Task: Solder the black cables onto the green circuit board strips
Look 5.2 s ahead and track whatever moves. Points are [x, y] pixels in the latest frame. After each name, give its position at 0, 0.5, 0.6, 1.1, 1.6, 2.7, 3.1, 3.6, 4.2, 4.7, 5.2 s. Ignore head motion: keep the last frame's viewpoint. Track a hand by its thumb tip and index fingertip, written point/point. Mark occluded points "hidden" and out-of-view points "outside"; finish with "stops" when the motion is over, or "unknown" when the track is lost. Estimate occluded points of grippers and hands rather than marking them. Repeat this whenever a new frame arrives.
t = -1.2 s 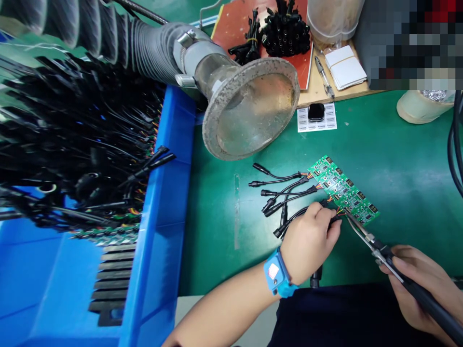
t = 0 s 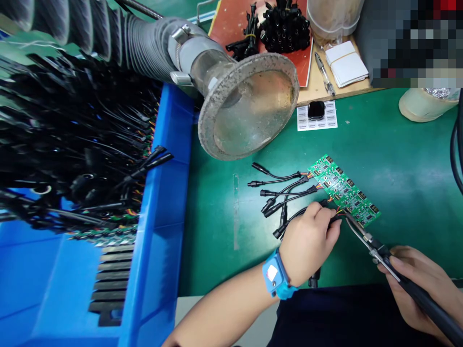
black soldering iron: [408, 284] [414, 283] [414, 285] [413, 289] [411, 295] [405, 289] [405, 288] [419, 292] [412, 288] [413, 288] [426, 295]
right hand: [391, 274]/[384, 264] [397, 274]/[400, 264] [396, 274]/[399, 263] [386, 271]/[382, 259] [381, 271]/[379, 262] [379, 270]/[375, 258] [381, 270]/[377, 258] [400, 279]/[405, 271] [392, 275]/[390, 263] [392, 274]/[395, 265] [405, 283]/[414, 279]

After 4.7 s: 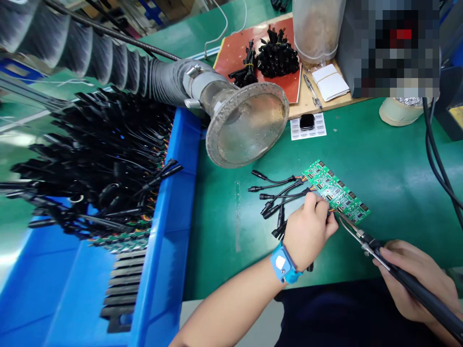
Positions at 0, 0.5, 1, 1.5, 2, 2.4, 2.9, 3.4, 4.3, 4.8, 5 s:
black soldering iron: [399, 276] [412, 281] [410, 282] [405, 283] [403, 283] [402, 284] [411, 273] [399, 243] [402, 231] [394, 234] [394, 225]
left hand: [328, 214]/[325, 211] [327, 215]/[326, 211] [328, 219]/[329, 212] [332, 217]/[336, 212] [334, 218]/[337, 212] [334, 220]/[337, 213] [333, 220]/[337, 214] [293, 180]/[291, 173] [357, 236]/[353, 234] [350, 225]/[343, 216] [352, 227]/[353, 233]
right hand: [383, 266]/[380, 254] [396, 274]/[397, 265] [397, 276]/[394, 266] [386, 272]/[382, 261] [384, 272]/[382, 261] [381, 273]/[378, 262] [393, 266]/[396, 256] [379, 242]/[379, 224] [359, 221]/[366, 200] [357, 222]/[369, 206] [357, 220]/[367, 200]

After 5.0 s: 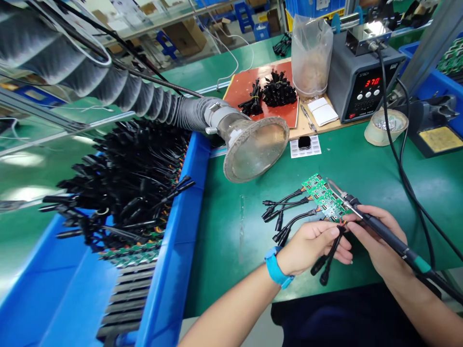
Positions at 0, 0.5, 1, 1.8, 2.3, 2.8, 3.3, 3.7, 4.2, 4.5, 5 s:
black soldering iron: [382, 230] [373, 242] [393, 252] [394, 297] [393, 300] [393, 300] [392, 299] [394, 296] [402, 294] [398, 293] [392, 290]
left hand: [344, 231]/[347, 239] [343, 239]/[347, 231] [340, 231]/[328, 218] [334, 242]/[331, 243] [334, 241]/[330, 242] [334, 241]/[331, 242] [335, 240]/[331, 241] [334, 240]/[331, 241] [333, 241]/[330, 240] [331, 241]/[331, 237] [330, 241]/[333, 237]
right hand: [351, 227]/[359, 209] [345, 234]/[349, 218] [368, 248]/[373, 235] [385, 292]/[374, 282] [381, 292]/[374, 282] [382, 288]/[370, 283] [378, 288]/[369, 277] [381, 288]/[369, 272] [394, 288]/[384, 278] [387, 286]/[377, 274] [381, 282]/[370, 274]

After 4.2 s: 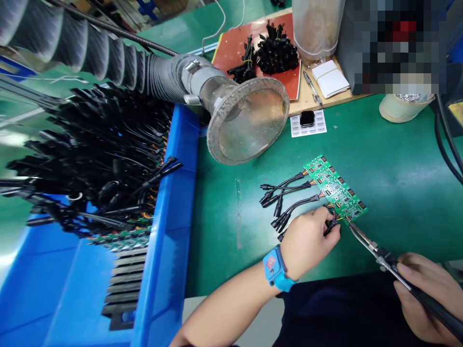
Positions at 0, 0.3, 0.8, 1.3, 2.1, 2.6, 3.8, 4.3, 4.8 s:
black soldering iron: [412, 287] [407, 286] [401, 284] [400, 284] [409, 282] [399, 282] [399, 266] [390, 266] [394, 263]
green circuit board strip with black cables: [335, 188] [335, 188] [335, 188] [335, 188] [335, 188] [335, 188] [325, 175] stops
left hand: [336, 229]/[333, 228] [333, 228]/[334, 225] [333, 229]/[336, 224] [334, 229]/[336, 223] [333, 229]/[336, 222] [334, 228]/[336, 221] [331, 213]/[328, 206] stops
right hand: [401, 279]/[394, 272] [394, 276]/[385, 267] [388, 273]/[377, 266] [387, 275]/[376, 266] [398, 277]/[395, 262] [383, 273]/[374, 264] [385, 261]/[378, 252] [371, 256]/[364, 242] [378, 256]/[375, 242]

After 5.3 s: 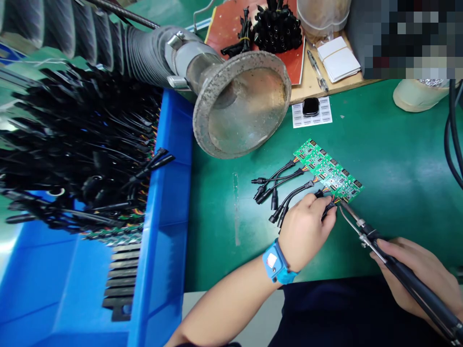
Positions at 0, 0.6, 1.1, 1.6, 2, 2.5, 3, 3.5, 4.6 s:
black soldering iron: [399, 271] [403, 268] [411, 265] [413, 243] [389, 222] [380, 224] [380, 224] [382, 229] [398, 269]
left hand: [333, 210]/[332, 200] [334, 210]/[331, 200] [335, 210]/[333, 200] [339, 218]/[333, 196] [331, 208]/[335, 199] stops
right hand: [378, 257]/[371, 244] [384, 260]/[385, 247] [394, 261]/[395, 247] [388, 241]/[392, 220] [363, 216]/[367, 188] [355, 215]/[358, 188] [357, 214]/[358, 189] [359, 222]/[362, 196] [378, 262]/[368, 252]

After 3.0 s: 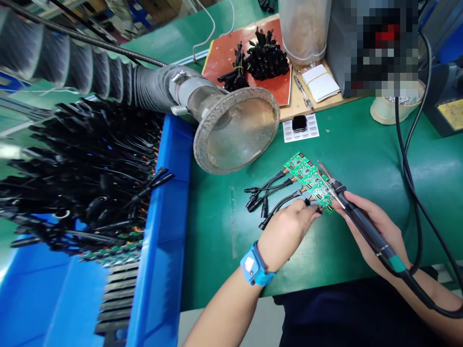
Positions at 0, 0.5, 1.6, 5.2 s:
black soldering iron: [366, 227] [367, 232] [387, 270] [392, 275]
right hand: [346, 219]/[345, 196] [348, 227]/[348, 202] [369, 265]/[359, 255] [377, 268]/[368, 261]

